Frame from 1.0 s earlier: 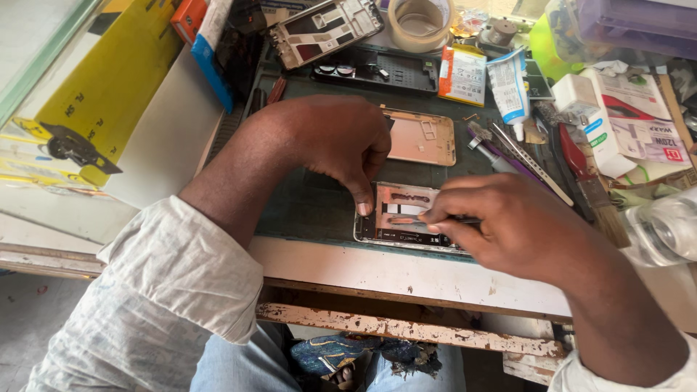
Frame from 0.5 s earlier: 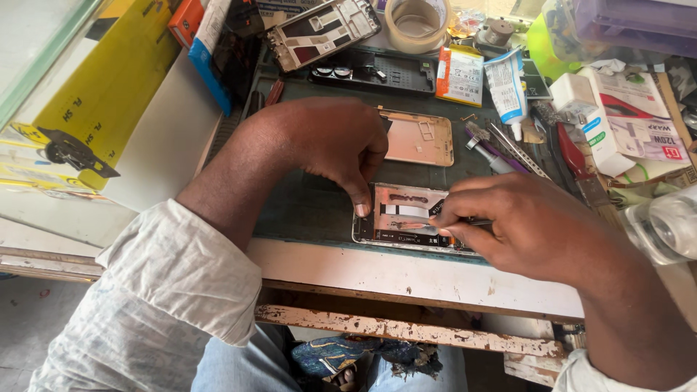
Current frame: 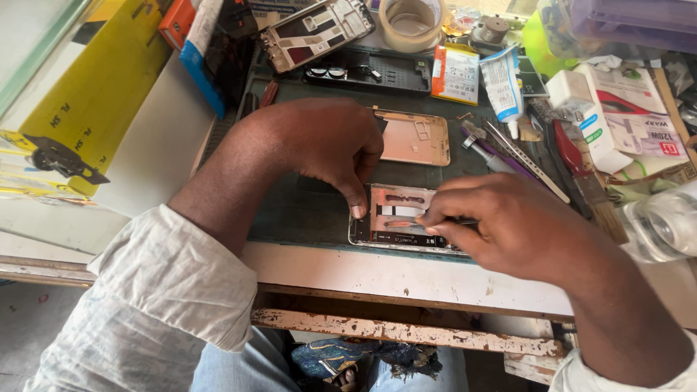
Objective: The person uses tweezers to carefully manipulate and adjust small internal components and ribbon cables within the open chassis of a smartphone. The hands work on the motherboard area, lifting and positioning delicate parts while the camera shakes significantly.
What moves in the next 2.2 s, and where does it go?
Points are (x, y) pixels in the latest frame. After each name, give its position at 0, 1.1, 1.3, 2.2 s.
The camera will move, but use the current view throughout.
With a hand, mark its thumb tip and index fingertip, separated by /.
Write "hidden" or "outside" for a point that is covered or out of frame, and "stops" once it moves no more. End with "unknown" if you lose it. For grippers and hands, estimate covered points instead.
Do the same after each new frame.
right hand: (439, 233)/(431, 222) (442, 234)/(437, 220) (452, 236)/(444, 224) (447, 235)/(447, 224)

